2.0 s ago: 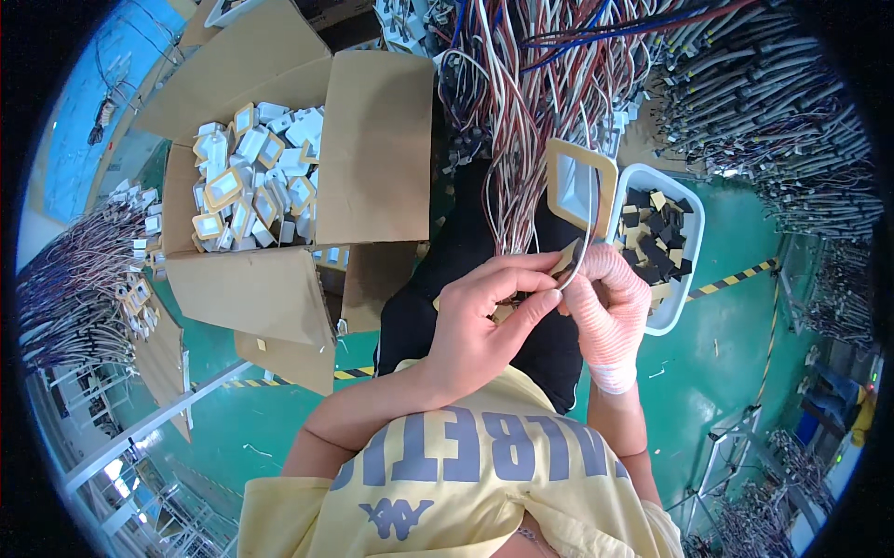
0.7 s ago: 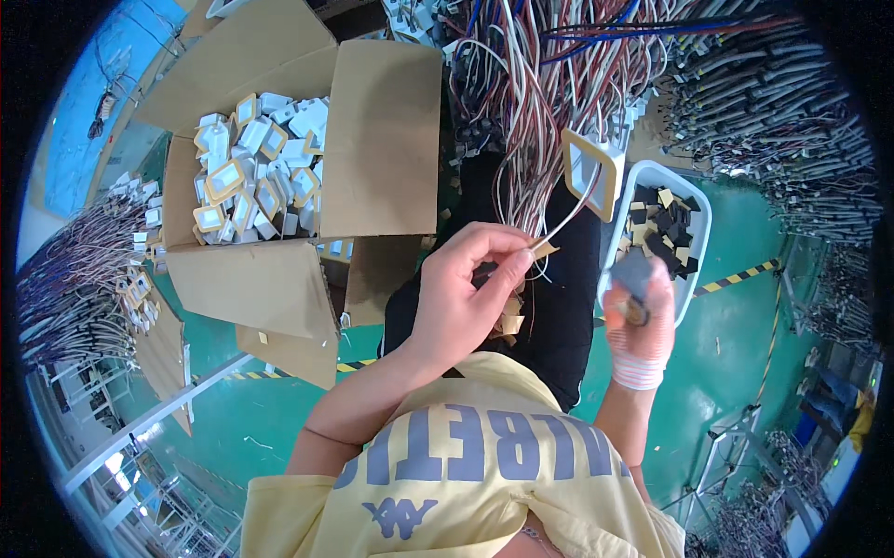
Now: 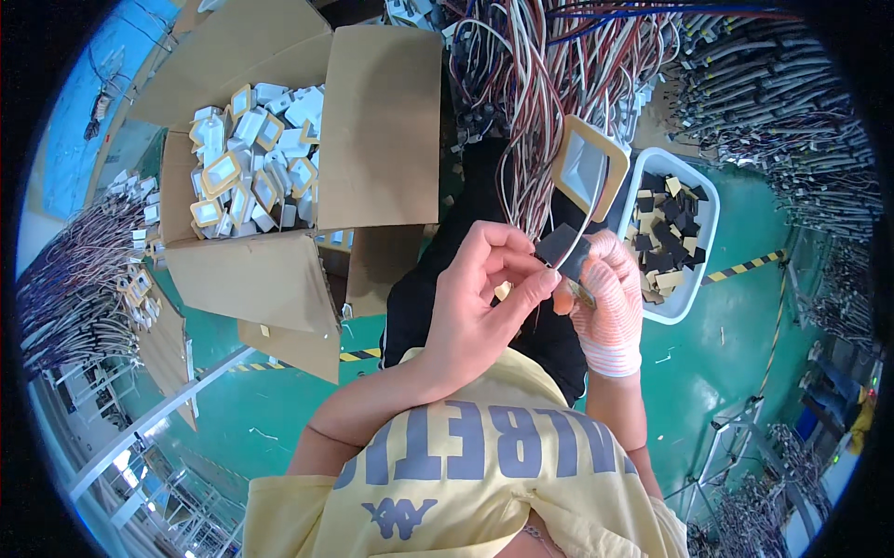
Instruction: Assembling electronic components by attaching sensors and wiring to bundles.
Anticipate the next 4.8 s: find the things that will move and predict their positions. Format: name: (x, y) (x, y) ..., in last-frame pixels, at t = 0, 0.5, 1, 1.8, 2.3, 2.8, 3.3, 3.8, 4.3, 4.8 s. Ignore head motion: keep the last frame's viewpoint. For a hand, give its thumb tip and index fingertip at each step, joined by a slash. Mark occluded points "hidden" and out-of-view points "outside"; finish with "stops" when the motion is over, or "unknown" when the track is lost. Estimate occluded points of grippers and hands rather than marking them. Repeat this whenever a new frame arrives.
white plastic housing with tan rim: (591, 167) (592, 170) (594, 174) (636, 203) (585, 282) (557, 315) (564, 325) (565, 329) (553, 329) (565, 330)
black foam pad: (563, 250) (564, 255) (565, 266) (645, 287) (592, 302) (542, 315) (559, 316) (572, 300) (558, 299) (569, 303)
red and white wire lead: (583, 229) (587, 230) (587, 235) (647, 261) (587, 226) (580, 224) (602, 227) (634, 250) (628, 245) (612, 240)
left hand: (549, 279)/(528, 250) (554, 282)/(542, 247) (554, 293)/(554, 265) (584, 225)/(581, 176) (588, 272)/(597, 241) (520, 292)/(566, 271) (532, 274)/(580, 282) (529, 297)/(579, 290) (515, 299)/(569, 287) (534, 315)/(575, 302)
right hand: (596, 255)/(583, 268) (600, 266)/(590, 274) (577, 272)/(570, 251) (643, 300)/(622, 297) (590, 320)/(599, 316) (573, 274)/(572, 278) (580, 270)/(592, 283) (602, 277)/(601, 295) (590, 281)/(587, 287) (571, 292)/(578, 302)

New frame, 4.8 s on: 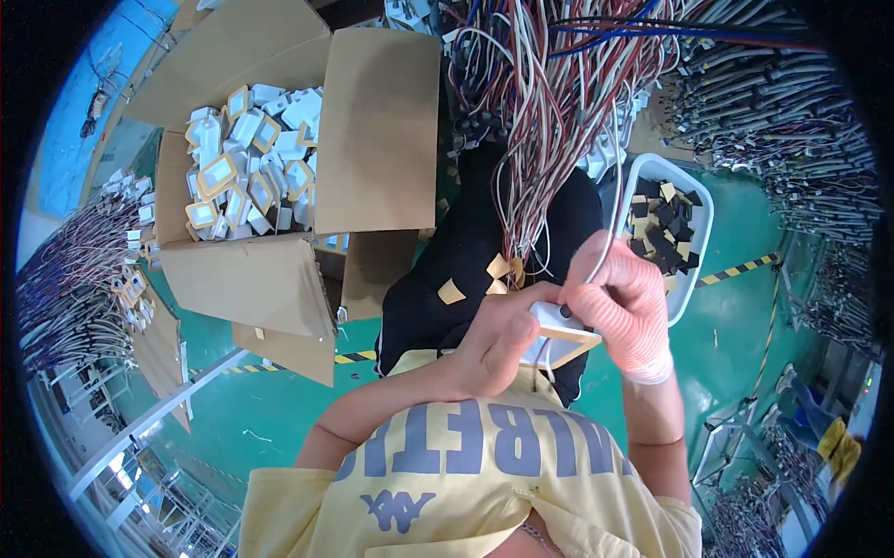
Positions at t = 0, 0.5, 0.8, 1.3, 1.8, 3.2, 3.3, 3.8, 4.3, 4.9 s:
white plastic housing with tan rim: (562, 336) (556, 335) (549, 344) (542, 317) (539, 260) (544, 284) (550, 287) (545, 291) (550, 307) (554, 322)
black foam pad: (566, 310) (564, 307) (560, 297) (553, 281) (529, 204) hidden hidden (570, 270) (573, 281) (578, 303)
red and white wire lead: (609, 248) (611, 250) (600, 254) (588, 244) (544, 288) (585, 216) (594, 219) (602, 234) (606, 242) (609, 257)
left hand: (532, 322)/(571, 309) (516, 314)/(569, 301) (517, 287)/(561, 302) (496, 274)/(558, 279) (466, 211)/(544, 204) (576, 307)/(573, 278) (577, 338)/(576, 257) (567, 332)/(558, 254) (567, 329)/(554, 255) (560, 332)/(555, 287)
right hand: (568, 299)/(575, 308) (580, 288)/(568, 298) (571, 311)/(569, 303) (599, 281)/(582, 267) (548, 327)/(524, 351) (583, 317)/(588, 309) (599, 320)/(603, 314) (585, 314)/(594, 309) (583, 282)/(580, 278) (611, 330)/(574, 305)

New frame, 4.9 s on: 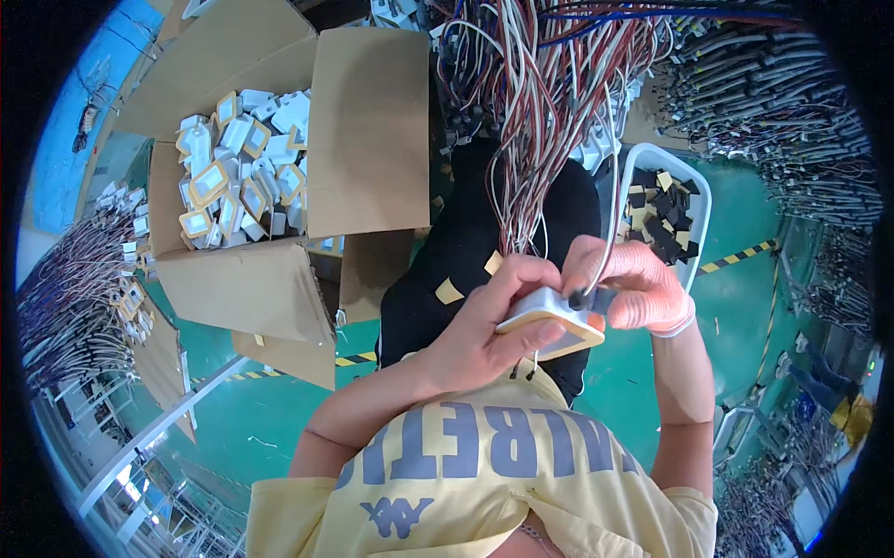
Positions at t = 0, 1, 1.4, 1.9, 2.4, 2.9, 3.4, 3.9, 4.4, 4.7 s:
white plastic housing with tan rim: (553, 319) (551, 300) (541, 302) (524, 295) (537, 303) (536, 292) (527, 302) (540, 293) (504, 270) (523, 292)
gray tape roll: (601, 300) (575, 292) (550, 243) (581, 288) (548, 251) (583, 250) (565, 255) (555, 241) (542, 250) (550, 244)
red and white wire lead: (608, 251) (597, 231) (598, 237) (600, 233) (597, 235) (596, 209) (600, 217) (591, 218) (577, 200) (584, 213)
left hand: (560, 330)/(553, 283) (542, 320)/(535, 277) (556, 325)/(529, 276) (551, 321)/(527, 275) (554, 319)/(534, 282) (554, 307)/(539, 258) (547, 304)/(547, 273) (543, 310)/(550, 277) (533, 270)/(525, 251) (553, 290)/(547, 271)
right hand: (612, 326)/(573, 302) (586, 310)/(591, 303) (673, 353)/(558, 292) (583, 290)/(591, 269) (623, 273)/(590, 246) (601, 283)/(582, 266) (583, 306)/(558, 265) (585, 264)/(572, 192) (595, 277)/(560, 264) (550, 256)/(538, 202)

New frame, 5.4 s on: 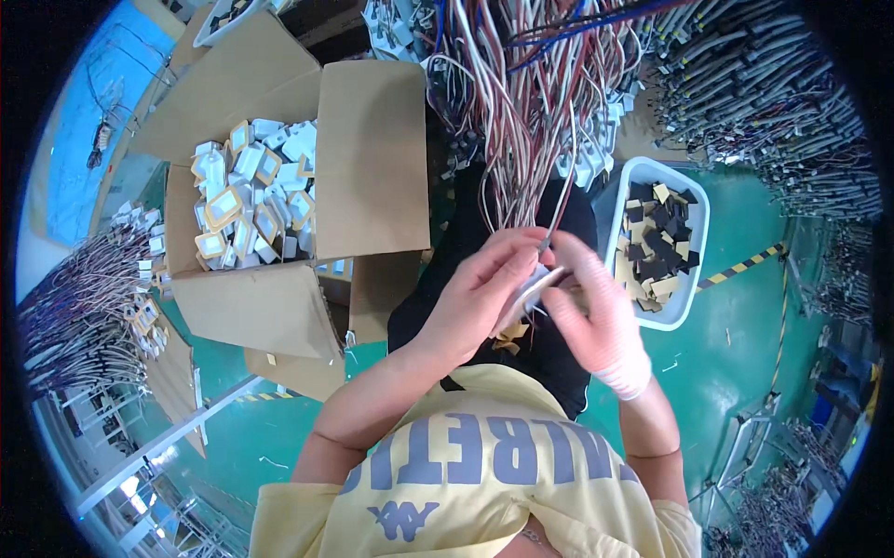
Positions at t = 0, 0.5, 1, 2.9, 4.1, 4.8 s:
white plastic housing with tan rim: (529, 292) (666, 233) hidden hidden hidden hidden
white plastic housing with tan rim: hidden hidden hidden hidden (475, 282) (532, 345)
red and white wire lead: hidden hidden hidden (580, 299) (593, 293) (623, 303)
bundle of red and white wires: (524, 98) (524, 98) (487, 74) (521, 122) stops
left hand: (523, 254)/(545, 247) (527, 217)/(479, 151) (514, 152)/(516, 144) (506, 312)/(507, 325) (490, 304)/(482, 262) (546, 372)/(549, 317)
right hand: (563, 292)/(563, 248) (671, 227)/(668, 214) (554, 184)/(550, 161) (569, 311)/(561, 321) (555, 313)/(543, 309) (604, 306)/(594, 301)

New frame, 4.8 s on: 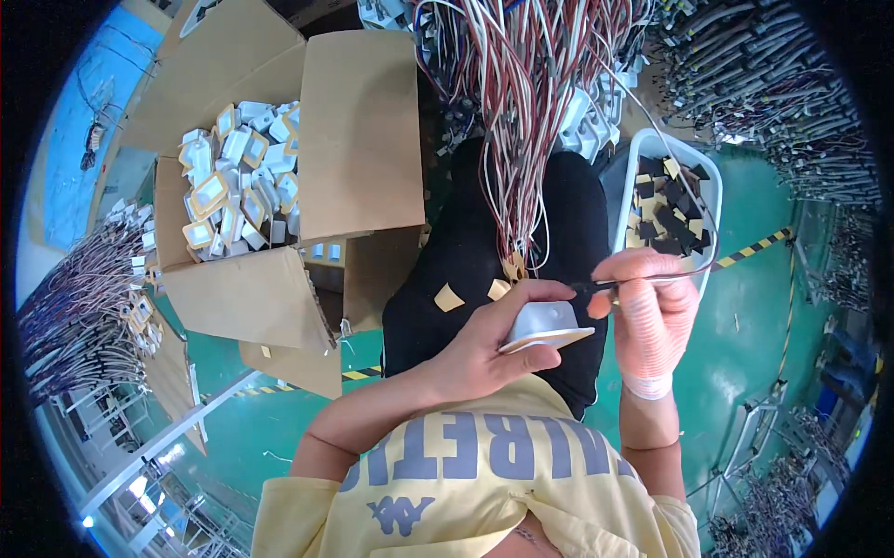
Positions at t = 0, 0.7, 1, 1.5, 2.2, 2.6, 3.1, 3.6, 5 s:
white plastic housing with tan rim: (545, 328) (543, 321) (542, 325) (545, 324) (572, 303) (595, 290) (587, 300) (594, 229) (629, 220)
red and white wire lead: (650, 278) (628, 284) (630, 307) (624, 285) (608, 219) (622, 246) (629, 254) (605, 268) (592, 268)
left hand: (562, 359)/(563, 296) (566, 365)/(555, 283) (568, 368)/(553, 279) (567, 355)/(560, 292) (554, 257)/(591, 262) (587, 307)/(598, 267) (600, 331)/(596, 271) (543, 252)/(541, 203) (523, 291)/(537, 266)
right hand: (628, 281)/(616, 275) (598, 290)/(588, 294) (586, 308)/(593, 297) (584, 305)/(578, 292) (640, 294)/(638, 283) (588, 307)/(594, 295) (582, 298)/(582, 294) (596, 313)/(583, 325) (570, 277)/(559, 281)

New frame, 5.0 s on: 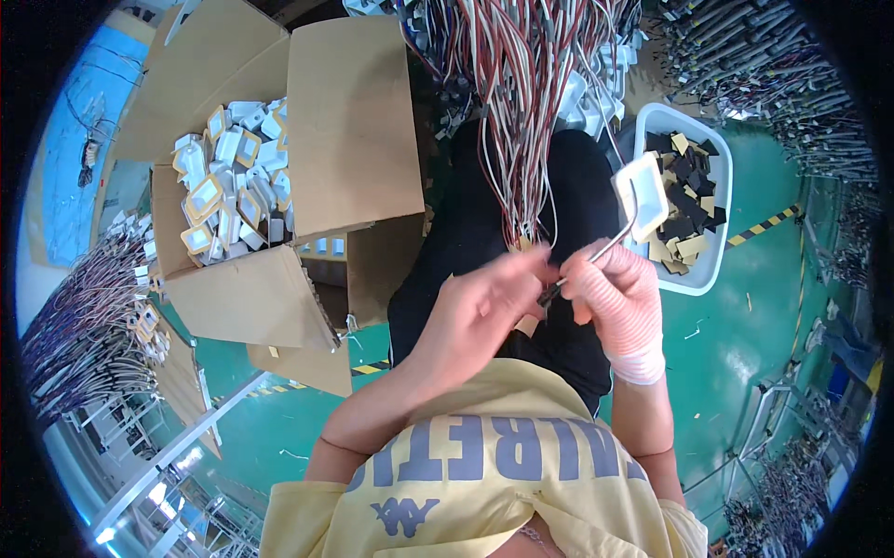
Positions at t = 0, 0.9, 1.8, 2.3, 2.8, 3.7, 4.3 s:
white plastic housing with tan rim: (641, 197) (665, 218) (597, 213) (592, 183) (601, 180) (613, 206) (618, 203)
red and white wire lead: (603, 250) (590, 273) (577, 275) (569, 221) (573, 219) (606, 253) (619, 259)
black foam pad: hidden hidden hidden hidden (663, 226) (604, 289) (609, 261)
left hand: (531, 279)/(545, 251) (523, 316)/(542, 222) (541, 310)/(541, 305) (549, 260)/(562, 262) (556, 257)/(571, 254) (587, 297)/(583, 303) (600, 301)/(604, 295)
right hand: (581, 261)/(569, 266) (608, 252)/(597, 266) (597, 252)/(586, 271) (651, 218)/(664, 207) (665, 233)/(669, 227) (628, 285)/(621, 296) (602, 286)/(614, 286)

